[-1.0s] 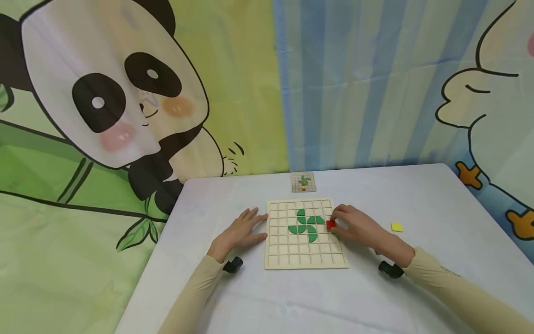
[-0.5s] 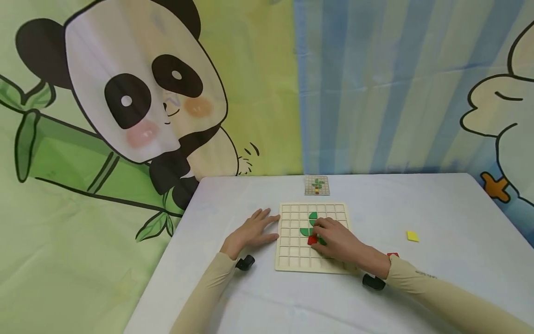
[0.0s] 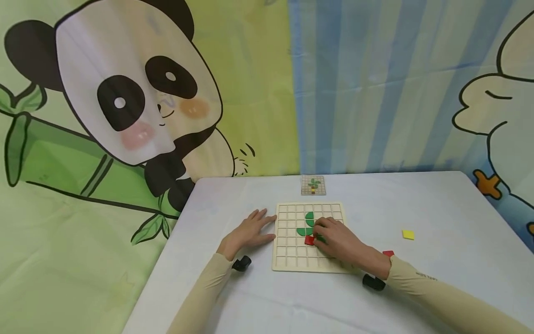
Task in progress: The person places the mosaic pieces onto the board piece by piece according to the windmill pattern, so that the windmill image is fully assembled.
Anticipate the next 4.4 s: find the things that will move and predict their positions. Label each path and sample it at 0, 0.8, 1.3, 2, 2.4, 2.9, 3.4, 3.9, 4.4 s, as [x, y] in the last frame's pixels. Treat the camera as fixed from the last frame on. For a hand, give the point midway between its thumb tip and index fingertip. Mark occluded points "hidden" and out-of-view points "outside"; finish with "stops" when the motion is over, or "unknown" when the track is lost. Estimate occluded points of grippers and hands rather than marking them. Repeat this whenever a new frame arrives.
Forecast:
yellow square tile: [408, 234] [408, 234] [408, 234] [408, 234] [408, 233] [404, 233] [317, 242] [313, 248] [312, 250]
right hand: [312, 242] [306, 245] [308, 245] [409, 240] [408, 240] [401, 238] [318, 244] [311, 252] [309, 253]

